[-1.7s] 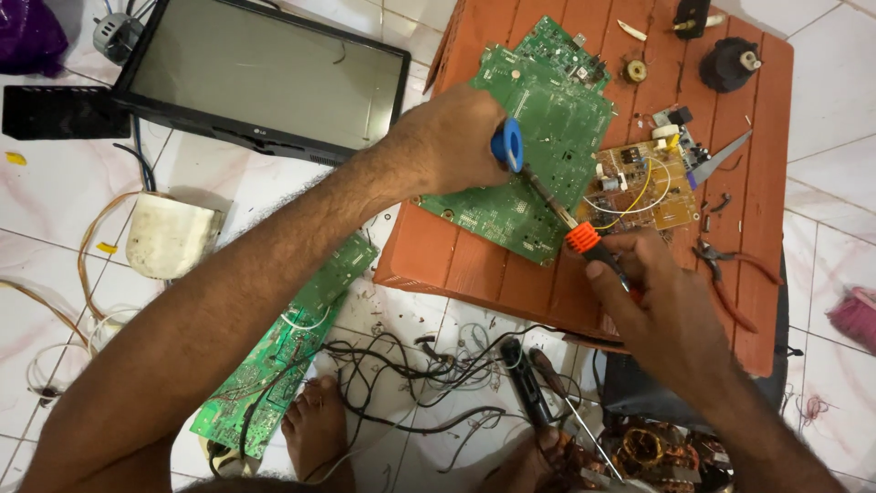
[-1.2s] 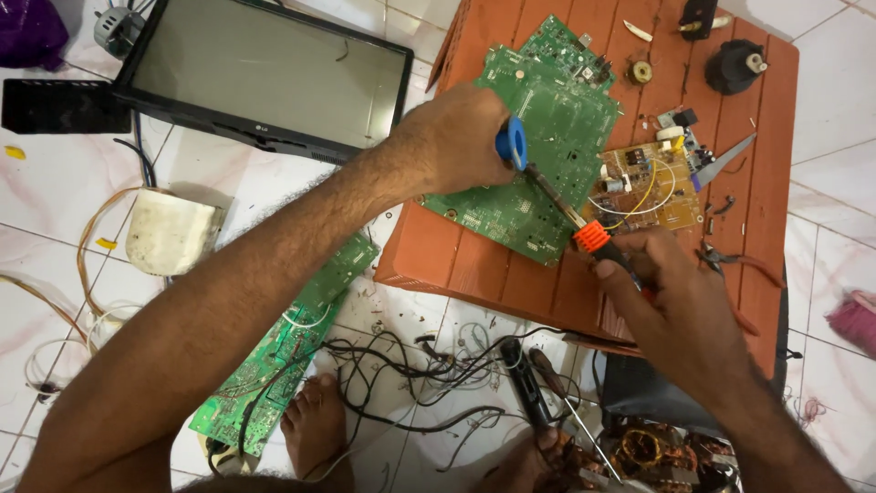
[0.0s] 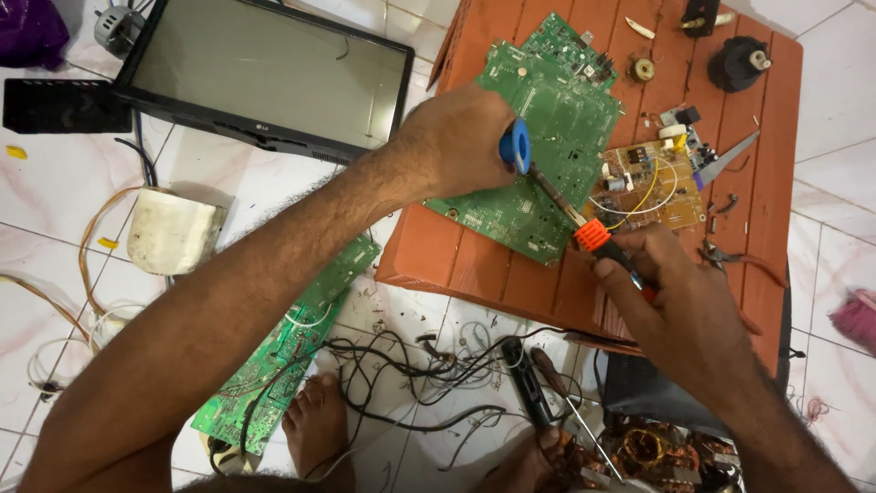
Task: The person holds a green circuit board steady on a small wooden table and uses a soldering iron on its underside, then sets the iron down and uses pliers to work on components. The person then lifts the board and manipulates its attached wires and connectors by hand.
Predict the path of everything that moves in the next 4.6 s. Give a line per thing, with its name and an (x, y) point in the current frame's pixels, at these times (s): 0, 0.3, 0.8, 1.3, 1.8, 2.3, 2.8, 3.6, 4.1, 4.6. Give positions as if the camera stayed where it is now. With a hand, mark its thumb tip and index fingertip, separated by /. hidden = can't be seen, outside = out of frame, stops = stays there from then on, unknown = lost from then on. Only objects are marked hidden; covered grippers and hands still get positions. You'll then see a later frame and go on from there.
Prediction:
orange and black soldering iron: (591, 236) (593, 235) (664, 289) (768, 379) (492, 307) (354, 290) (348, 272) (348, 282) (335, 308) (335, 308)
blue solder spool: (516, 147) (515, 147) (596, 193) (677, 154) hidden hidden hidden outside (552, 33) (496, 6)
large green circuit board: (537, 155) (537, 153) (613, 204) (533, 155) stops
left hand: (505, 165)/(482, 163) (503, 166)/(482, 163) (589, 217)/(572, 205) (693, 201)/(689, 197) outside outside outside outside outside/(586, 15) (518, 60)/(510, 47)
right hand: (608, 274)/(616, 258) (608, 275)/(619, 254) (690, 317)/(681, 283) (737, 402)/(721, 380) (494, 356)/(486, 325) (354, 313)/(363, 302) (348, 299)/(363, 284) (341, 313)/(358, 298) (467, 469)/(473, 463) (759, 322)/(791, 267)

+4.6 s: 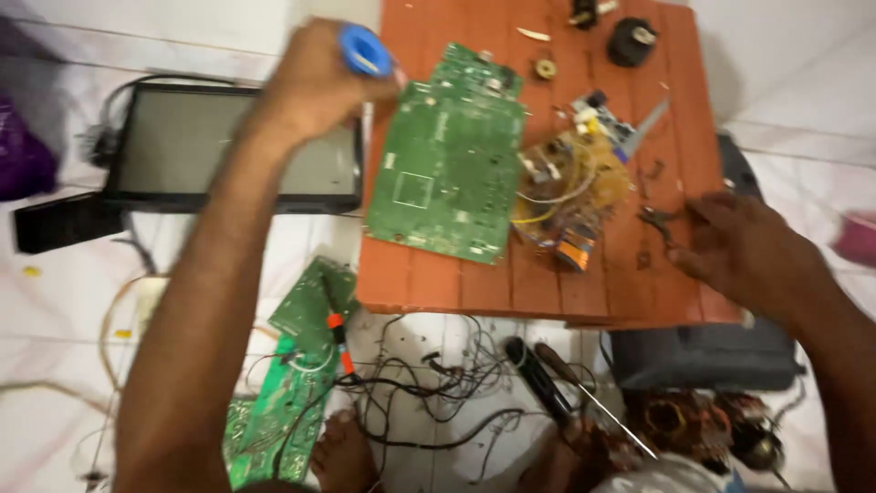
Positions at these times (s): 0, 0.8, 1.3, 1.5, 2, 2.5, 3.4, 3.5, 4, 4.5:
blue solder spool: (364, 52) (399, 67) (398, 72) (394, 71) (385, 67) (388, 67) (379, 65) (379, 64) (370, 69) (374, 73)
large green circuit board: (446, 171) (440, 176) (433, 181) (428, 184) (427, 184) (429, 182) (423, 188) (422, 188) (413, 184) (416, 175)
red-handled pliers: (668, 223) (493, 193) (475, 198) (472, 198) (470, 201) (474, 196) (490, 197) (489, 197) (481, 197) (480, 195)
left hand: (396, 89)/(388, 81) (409, 96)/(400, 90) (402, 87)/(394, 76) (402, 75)/(391, 78) (404, 73)/(393, 72) (409, 71)/(397, 76) (404, 62)/(397, 65) (404, 60)/(397, 70) (394, 63)/(391, 66) (406, 66)/(398, 55)
right hand: (679, 261)/(695, 207) (498, 178)/(505, 213) (471, 160)/(487, 209) (475, 158)/(486, 203) (480, 161)/(480, 210) (487, 159)/(486, 200) (504, 161)/(486, 219) (505, 162)/(490, 223) (493, 168)/(492, 223) (499, 173)/(500, 217)

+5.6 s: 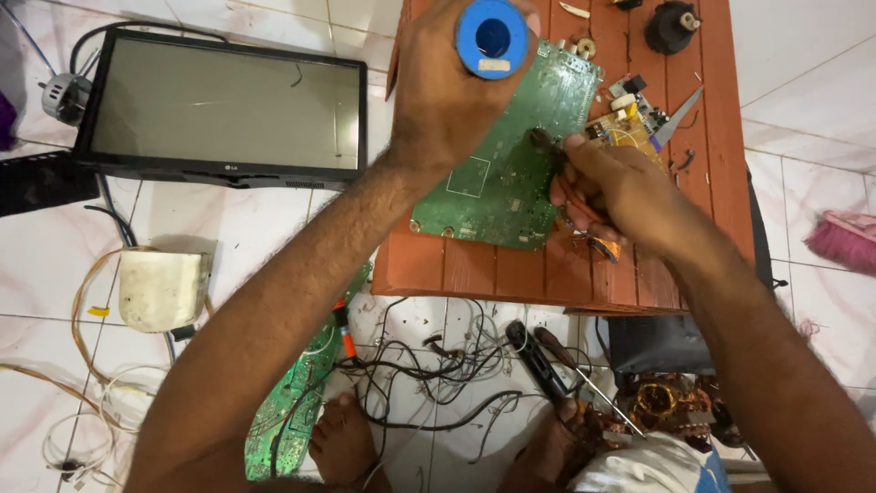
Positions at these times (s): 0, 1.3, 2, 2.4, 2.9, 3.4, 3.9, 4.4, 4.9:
red-handled pliers: (567, 171) (563, 169) (569, 163) (564, 161) (563, 163) (559, 164) (577, 191) (579, 166) (568, 159)
left hand: (533, 33)/(529, 22) (535, 22)/(512, 36) (541, 25)/(532, 18) (541, 18)/(516, 26) (535, 22)/(512, 17) (528, 21)/(506, 22) (526, 19)/(500, 25) (525, 30)/(519, 20) (533, 33)/(525, 23)
right hand: (575, 135)/(578, 203) (577, 129)/(557, 207) (581, 129)/(569, 202) (579, 131)/(566, 204) (578, 130)/(553, 203) (572, 129)/(562, 206) (553, 208)/(583, 194) (559, 188)/(591, 187) (554, 189)/(572, 172)

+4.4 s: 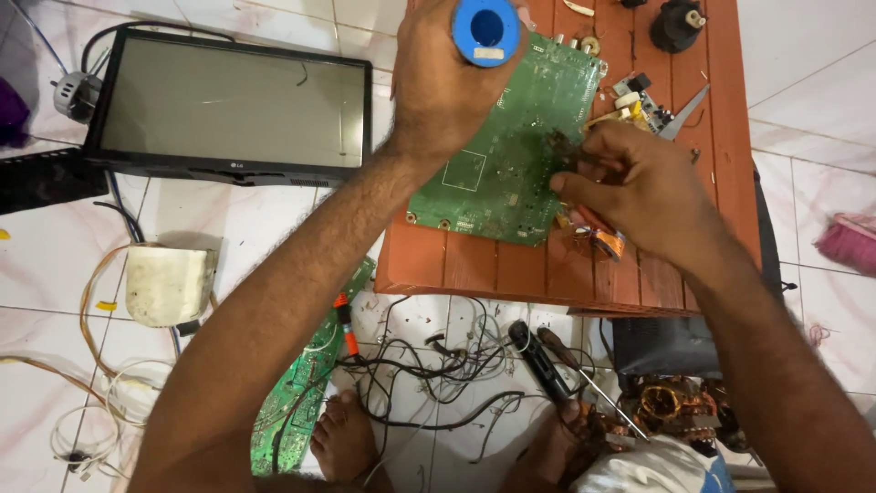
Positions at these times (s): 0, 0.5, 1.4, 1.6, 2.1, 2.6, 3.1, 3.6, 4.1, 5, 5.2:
blue solder spool: (486, 30) (497, 31) (498, 30) (496, 29) (498, 24) (497, 26) (491, 22) (493, 15) (489, 15) (495, 3) outside
large green circuit board: (505, 138) (510, 140) (508, 141) (507, 140) (508, 137) (507, 139) (507, 135) (519, 139) (522, 137) (518, 136) (533, 134)
red-handled pliers: (582, 166) (571, 159) (569, 158) (567, 157) (567, 150) (563, 148) (551, 208) (693, 198) (714, 208) (778, 238) (778, 238)
left hand: (526, 29)/(520, 19) (534, 32)/(526, 22) (539, 25)/(517, 27) (538, 25)/(514, 26) (536, 21)/(506, 6) (540, 19)/(514, 24) (527, 21)/(522, 12) (537, 14)/(533, 8) (532, 16)/(531, 14) (540, 4)/outside outside
right hand: (561, 188)/(593, 187) (557, 189)/(575, 172) (553, 173)/(565, 202) (549, 170)/(557, 201) (545, 162)/(558, 196) (543, 157)/(556, 193) (532, 215)/(561, 220) (701, 203)/(719, 196) (625, 205)/(653, 143) (595, 150)/(591, 108) (603, 145)/(607, 133)

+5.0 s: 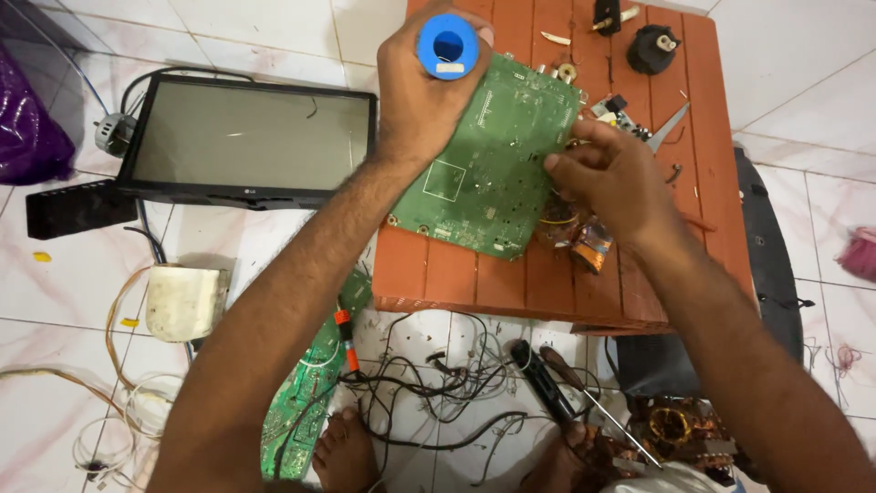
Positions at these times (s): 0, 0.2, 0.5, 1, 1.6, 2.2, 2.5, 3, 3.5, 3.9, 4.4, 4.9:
blue solder spool: (448, 47) (439, 32) (431, 30) (479, 51) (483, 24) (439, 6) (440, 2) outside outside outside stops
large green circuit board: (483, 156) (495, 153) (499, 157) (493, 144) (468, 138) (430, 130) (438, 130) (430, 127) (429, 126) stops
left hand: (486, 46)/(482, 41) (486, 32)/(483, 26) (473, 36)/(470, 45) (526, 70)/(534, 45) (523, 65)/(534, 20) (480, 44)/(493, 2) (477, 42)/outside (466, 35)/outside (467, 35)/outside (463, 35)/outside stops
right hand: (556, 166)/(553, 130) (563, 162)/(566, 151) (571, 142)/(575, 142) (556, 104)/(561, 119) (538, 74)/(525, 95) (551, 190)/(544, 165) (564, 191)/(558, 179) (566, 181)/(585, 177) (601, 188)/(596, 173) (571, 191)/(566, 177) (570, 182)/(568, 177) (598, 141)/(607, 124)

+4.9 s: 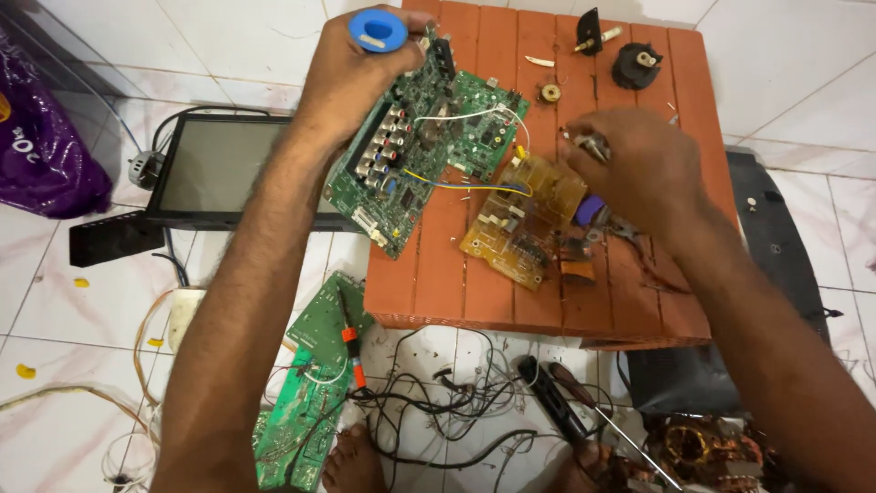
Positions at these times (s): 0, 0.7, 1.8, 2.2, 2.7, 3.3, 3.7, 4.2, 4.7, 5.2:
brown circuit board with wires: (526, 219) (523, 221) (585, 135) (574, 160) (579, 160) (620, 84) (606, 95) (604, 112) (546, 161) (543, 180)
right hand: (567, 154)/(576, 137) (539, 185)/(548, 158) (610, 150)/(632, 132) (590, 211)/(596, 127) (608, 139)/(629, 109) (627, 141)/(639, 95) (595, 154)/(611, 128) (584, 164)/(596, 144) (582, 177)/(595, 167) (587, 183)/(591, 197)

